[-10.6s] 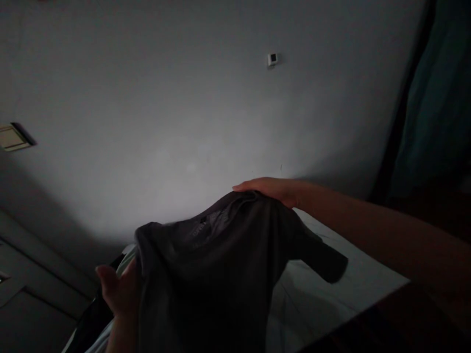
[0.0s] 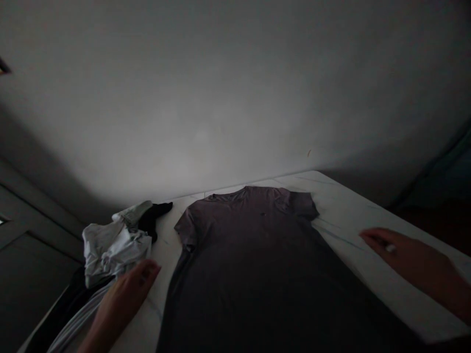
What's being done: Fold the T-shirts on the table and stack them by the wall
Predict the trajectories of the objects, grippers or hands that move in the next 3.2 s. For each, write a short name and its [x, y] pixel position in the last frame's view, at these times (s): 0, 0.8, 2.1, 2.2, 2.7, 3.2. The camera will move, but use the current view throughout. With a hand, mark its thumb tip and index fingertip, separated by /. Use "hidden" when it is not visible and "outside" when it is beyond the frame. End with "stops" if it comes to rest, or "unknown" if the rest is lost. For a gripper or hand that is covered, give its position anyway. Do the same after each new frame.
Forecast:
dark gray T-shirt: [254, 275] [236, 245] [242, 239] [242, 238] [240, 237] [244, 239]
left hand: [160, 258]/[160, 256] [176, 214]/[175, 216] [208, 194]/[207, 192] [206, 192]/[205, 191] [207, 191]/[205, 191] [248, 196]/[251, 190]
right hand: [350, 229]/[347, 228] [215, 195]/[212, 191] [262, 187]/[261, 185] [256, 185]/[255, 184] [245, 187]/[244, 184] [296, 192]/[301, 188]

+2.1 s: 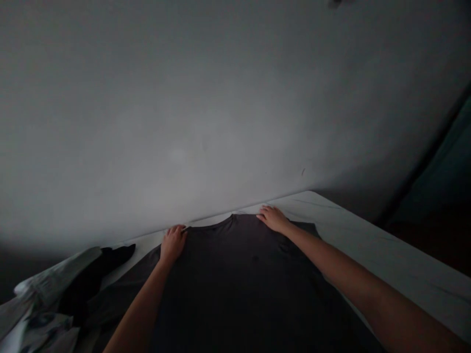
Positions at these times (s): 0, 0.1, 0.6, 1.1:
left hand: [186, 231]/[186, 226] [185, 227]/[183, 225] [185, 225]/[184, 225] [241, 234]/[244, 223]
right hand: [256, 217]/[255, 213] [249, 214]/[248, 212] [236, 217]/[234, 213] [299, 222]/[303, 217]

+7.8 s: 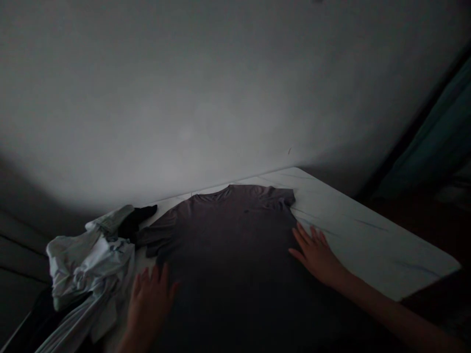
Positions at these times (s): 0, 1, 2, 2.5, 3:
left hand: [178, 277]/[175, 261] [196, 204]/[197, 197] [191, 216]/[190, 203] [176, 273]/[179, 254] [237, 314]/[233, 283]
right hand: [283, 252]/[284, 231] [231, 198]/[227, 192] [246, 201]/[243, 190] [283, 232]/[279, 217] [237, 311]/[232, 279]

